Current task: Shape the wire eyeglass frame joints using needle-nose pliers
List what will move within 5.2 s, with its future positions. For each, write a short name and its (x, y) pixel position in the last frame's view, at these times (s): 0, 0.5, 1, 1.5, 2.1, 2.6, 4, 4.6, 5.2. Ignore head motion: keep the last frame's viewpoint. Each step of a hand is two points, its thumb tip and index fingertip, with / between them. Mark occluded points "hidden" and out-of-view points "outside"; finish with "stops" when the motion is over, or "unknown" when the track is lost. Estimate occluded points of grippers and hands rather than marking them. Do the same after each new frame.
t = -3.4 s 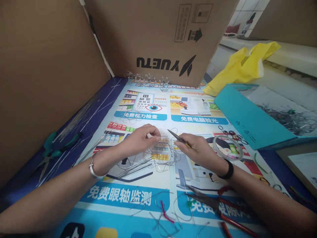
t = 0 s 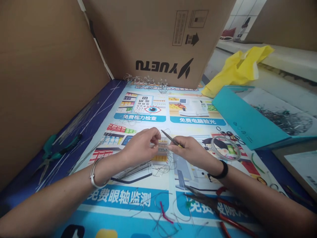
left hand: (155, 146)/(159, 142) (159, 147)/(162, 139) (161, 148)/(161, 137) (161, 149)/(163, 139) (161, 151)/(164, 151) stops
right hand: (168, 146)/(176, 151) (168, 153)/(172, 154) (168, 155)/(171, 156) (172, 155)/(175, 156) (171, 153)/(174, 156) stops

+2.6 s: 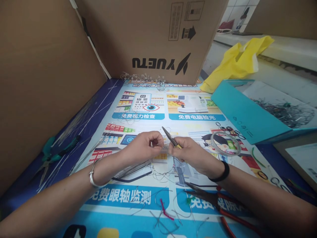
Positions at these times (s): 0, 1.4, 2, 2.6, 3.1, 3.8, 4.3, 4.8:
yellow-handled needle-nose pliers: (173, 140) (173, 140) (173, 141) (173, 140) (173, 139) (176, 141) (172, 145) (171, 146)
left hand: (160, 149)/(162, 149) (161, 148)/(161, 148) (161, 147)/(162, 146) (160, 148)/(162, 147) (159, 149)/(161, 148) (155, 146)/(158, 145) (154, 147)/(156, 147) (153, 147)/(156, 145)
right hand: (170, 151)/(173, 153) (172, 152)/(172, 153) (172, 152)/(171, 152) (171, 150)/(172, 151) (170, 150)/(172, 152) (173, 144)/(179, 149) (174, 147)/(176, 149) (177, 147)/(178, 150)

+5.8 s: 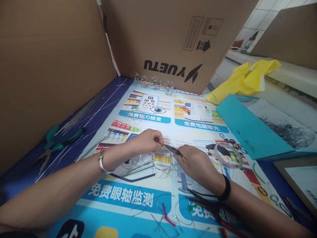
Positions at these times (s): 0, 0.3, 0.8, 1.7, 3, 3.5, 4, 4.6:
left hand: (160, 149)/(162, 147) (159, 149)/(162, 147) (160, 151)/(162, 148) (161, 154)/(163, 150) stops
right hand: (176, 155)/(179, 156) (181, 154)/(183, 155) (183, 149)/(184, 150) (184, 150)/(185, 153) (184, 152)/(184, 156) (184, 150)/(186, 155) stops

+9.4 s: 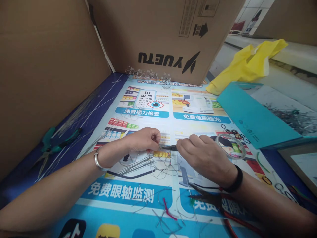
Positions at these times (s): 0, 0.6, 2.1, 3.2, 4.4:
yellow-handled needle-nose pliers: (173, 148) (170, 148) (180, 142) (175, 148) (172, 145)
right hand: (185, 147)/(184, 148) (183, 148)/(184, 152) (186, 139)/(186, 142) (182, 144)/(182, 147) (181, 142)/(177, 138)

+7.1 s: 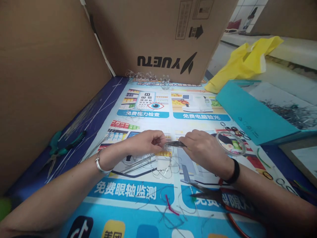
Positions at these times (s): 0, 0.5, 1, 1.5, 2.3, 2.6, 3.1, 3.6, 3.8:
thin wire eyeglass frame: (163, 161) (164, 158) (163, 155) (163, 155) (164, 159) (165, 158) stops
left hand: (161, 151)/(163, 148) (163, 145)/(165, 145) (160, 142)/(161, 145) (160, 141)/(161, 144) (163, 139)/(162, 141) stops

